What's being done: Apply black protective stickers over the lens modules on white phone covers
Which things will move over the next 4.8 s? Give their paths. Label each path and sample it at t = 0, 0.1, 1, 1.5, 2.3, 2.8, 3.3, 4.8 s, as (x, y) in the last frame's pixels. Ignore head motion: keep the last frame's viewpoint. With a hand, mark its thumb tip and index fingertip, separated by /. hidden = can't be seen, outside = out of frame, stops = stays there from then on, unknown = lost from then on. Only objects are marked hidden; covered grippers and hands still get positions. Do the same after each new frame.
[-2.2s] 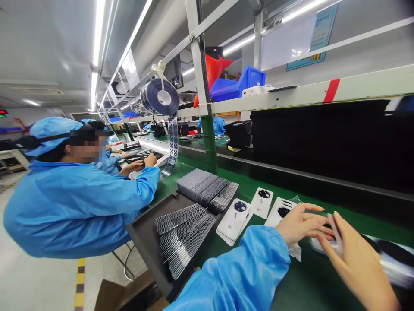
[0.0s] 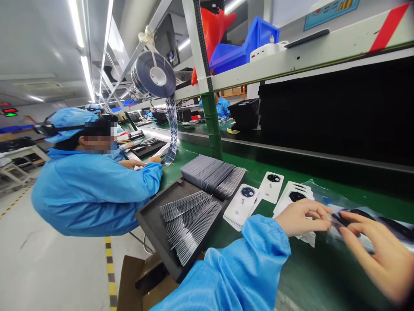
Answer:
clear sheet of black round stickers: (369, 225) (367, 224) outside outside outside outside outside outside
left hand: (333, 229)/(327, 226) (332, 229)/(328, 228) outside outside outside outside outside outside

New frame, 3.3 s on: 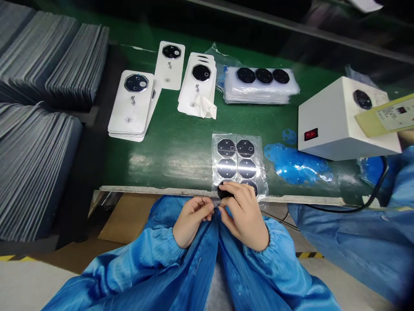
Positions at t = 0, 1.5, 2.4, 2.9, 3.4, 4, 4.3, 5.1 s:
clear sheet of black round stickers: (237, 168) (223, 167) (242, 157) (239, 157) (238, 157) (236, 158) (237, 160) (239, 162)
left hand: (214, 200)/(215, 207) (224, 170)/(225, 175) (239, 181)/(256, 177) (251, 168)/(247, 165) (254, 178)/(252, 175) (263, 171)/(260, 165) (258, 158)/(254, 155) (240, 109)/(241, 100)
right hand: (223, 205)/(223, 208) (233, 217)/(233, 219) (241, 202)/(246, 188) (242, 202)/(246, 189) (246, 204)/(244, 191) (248, 204)/(250, 189) (248, 206)/(249, 189) (254, 205)/(250, 199)

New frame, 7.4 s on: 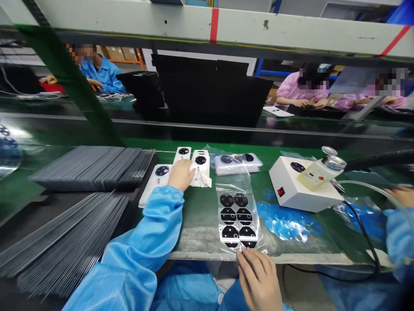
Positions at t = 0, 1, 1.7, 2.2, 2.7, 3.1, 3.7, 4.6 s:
white phone back cover: (155, 183) (164, 175) (285, 251) (279, 242) (276, 242) (278, 249) (278, 250) (277, 244)
blue protective lens film: (162, 170) (168, 165) (291, 219) (293, 224) (291, 228) (292, 229) (296, 234) (294, 229)
left hand: (195, 172)/(194, 165) (172, 169)/(168, 162) (287, 231)/(282, 213) (282, 234)/(285, 219) (277, 235)/(285, 199) (282, 237)/(284, 197) (284, 244)/(293, 206) (280, 236)/(290, 197)
right hand: (243, 268)/(236, 256) (244, 268)/(238, 256) (303, 234)/(301, 214) (305, 225)/(308, 219) (303, 225)/(304, 229) (300, 229)/(300, 231) (300, 225)/(303, 231) (305, 223)/(305, 228)

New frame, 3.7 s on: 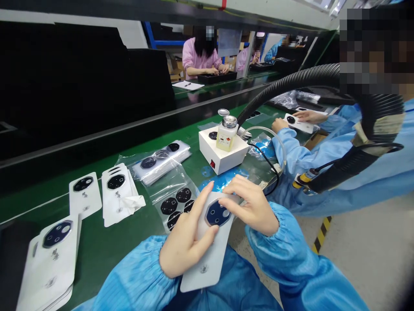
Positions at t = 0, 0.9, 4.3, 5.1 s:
small white wiping cloth: (134, 203) (134, 203) (186, 179) (219, 229)
white phone back cover: (208, 240) (205, 236) (87, 227) (157, 256)
left hand: (216, 224)/(211, 183) (212, 218)/(204, 178) (108, 190)/(53, 150) (160, 228)/(128, 176)
right hand: (219, 200)/(224, 201) (223, 193)/(224, 198) (154, 181)/(164, 180) (182, 224)/(170, 235)

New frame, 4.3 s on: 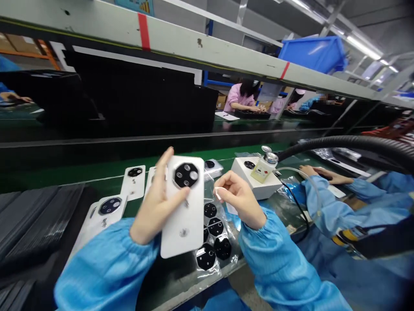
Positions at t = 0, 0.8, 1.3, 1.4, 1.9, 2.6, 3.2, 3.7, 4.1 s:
small white wiping cloth: (221, 195) (248, 240) (244, 242) (243, 241) (236, 232) (237, 232) (258, 246) (253, 242) (248, 239)
white phone back cover: (183, 206) (221, 247) (221, 235) (220, 232) (218, 224) (222, 217) (222, 249) (222, 243) (222, 239)
left hand: (189, 184)/(170, 149) (222, 227)/(205, 179) (220, 228)/(207, 180) (220, 227)/(206, 180) (218, 231)/(210, 187) (216, 233)/(215, 195) (220, 230)/(206, 182) (219, 227)/(207, 180) (218, 232)/(208, 181)
right hand: (215, 188)/(220, 190) (242, 230)/(238, 234) (233, 232)/(230, 235) (231, 229)/(229, 233) (228, 221)/(227, 227) (229, 220)/(227, 229) (243, 235)/(245, 236) (240, 230)/(241, 232) (238, 228)/(236, 232)

